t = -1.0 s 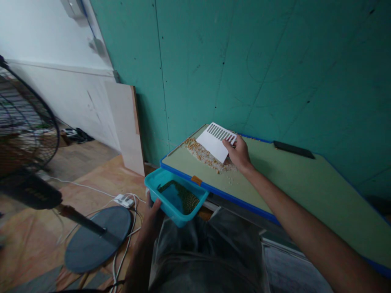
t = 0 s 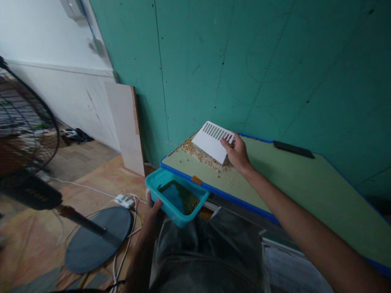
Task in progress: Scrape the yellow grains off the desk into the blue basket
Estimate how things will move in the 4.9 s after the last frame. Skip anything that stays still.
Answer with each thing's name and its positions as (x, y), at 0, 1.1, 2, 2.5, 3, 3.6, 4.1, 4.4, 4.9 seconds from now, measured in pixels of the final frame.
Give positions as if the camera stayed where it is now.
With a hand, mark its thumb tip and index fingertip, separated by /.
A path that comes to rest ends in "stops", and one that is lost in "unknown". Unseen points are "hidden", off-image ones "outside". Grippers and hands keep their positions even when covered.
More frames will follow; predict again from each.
white slotted plastic scraper: (213, 142) (202, 146) (198, 149) (195, 151) (193, 153) (189, 156) stops
pile of yellow and white grains: (202, 155) (195, 162) (191, 164) (189, 165) (187, 169) (184, 172) (184, 172) (185, 173) hidden
right hand: (220, 139)/(225, 140) (211, 144)/(216, 145) (206, 148)/(211, 148) (203, 149)/(210, 150) (201, 152)/(208, 152) (197, 156)/(204, 154) stops

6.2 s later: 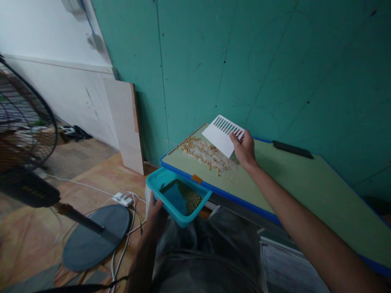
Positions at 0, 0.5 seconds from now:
white slotted plastic scraper: (222, 135) (251, 132)
right hand: (231, 134)/(235, 135) (258, 132)/(261, 133)

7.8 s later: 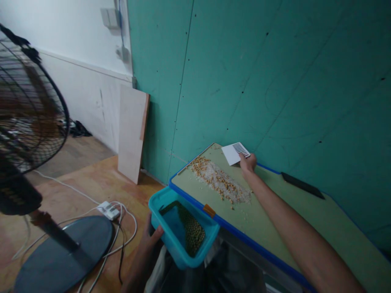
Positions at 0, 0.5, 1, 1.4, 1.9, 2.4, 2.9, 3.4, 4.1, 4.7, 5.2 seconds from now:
white slotted plastic scraper: (235, 153) (231, 148) (227, 147) (226, 150) (224, 153) (220, 155) (217, 156) (216, 155) (215, 159) (217, 164) (228, 164)
blue plastic basket: (183, 226) (182, 227) (177, 223) (172, 220) (176, 222) (177, 222) stops
pile of yellow and white grains: (219, 181) (219, 181) (219, 181) (219, 181) (219, 181) (219, 179) (219, 180) (219, 181) (219, 183) (217, 188) (215, 187)
right hand: (240, 154)/(243, 153) (237, 145)/(240, 147) (233, 143)/(237, 145) (232, 146)/(236, 148) (232, 149)/(235, 150) (227, 150)/(232, 152) (221, 150)/(226, 150) (221, 150)/(223, 146) (219, 152)/(220, 148) (223, 156)/(225, 152) (238, 159)/(242, 156)

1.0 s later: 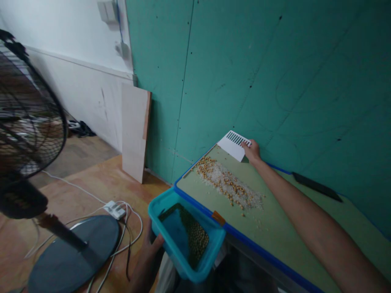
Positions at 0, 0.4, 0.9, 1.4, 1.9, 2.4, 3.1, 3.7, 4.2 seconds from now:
white slotted plastic scraper: (233, 146) (233, 149) (231, 152) (227, 155) (223, 155) (222, 154) (221, 159) (224, 165) (236, 166)
pile of yellow and white grains: (228, 184) (228, 184) (228, 184) (226, 181) (226, 183) (227, 184) (227, 187) (228, 196) (225, 195)
right hand: (240, 141)/(244, 143) (239, 144)/(243, 146) (239, 148)/(242, 149) (234, 150)/(239, 151) (227, 149)/(233, 149) (227, 149)/(229, 145) (226, 152)/(226, 147) (232, 157)/(233, 152) (249, 161)/(252, 157)

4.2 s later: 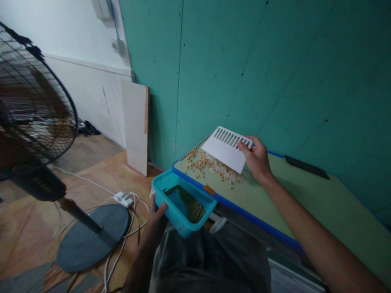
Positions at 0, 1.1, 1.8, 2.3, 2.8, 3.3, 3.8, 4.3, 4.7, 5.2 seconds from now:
white slotted plastic scraper: (227, 148) (215, 156) (210, 158) (209, 159) (208, 159) (207, 160) (208, 158) (206, 159) (203, 160) (202, 161)
blue plastic basket: (183, 202) (185, 203) (185, 203) (184, 202) (184, 202) (184, 202) (177, 196) (173, 192) stops
pile of yellow and white grains: (211, 167) (198, 167) (194, 169) (193, 170) (187, 170) (186, 170) (188, 170) (187, 170) stops
left hand: (167, 200)/(163, 190) (171, 200)/(167, 190) (171, 200)/(166, 190) (169, 200)/(164, 190) (169, 199)/(164, 190) (169, 200)/(164, 190) (162, 198)/(158, 190) stops
right hand: (237, 142)/(241, 140) (225, 149)/(229, 146) (220, 152)/(224, 147) (219, 153)/(223, 148) (218, 153)/(222, 148) (216, 154)/(221, 149) (218, 153)/(222, 148) (216, 154)/(219, 148) (213, 155)/(217, 149) (212, 156)/(215, 149)

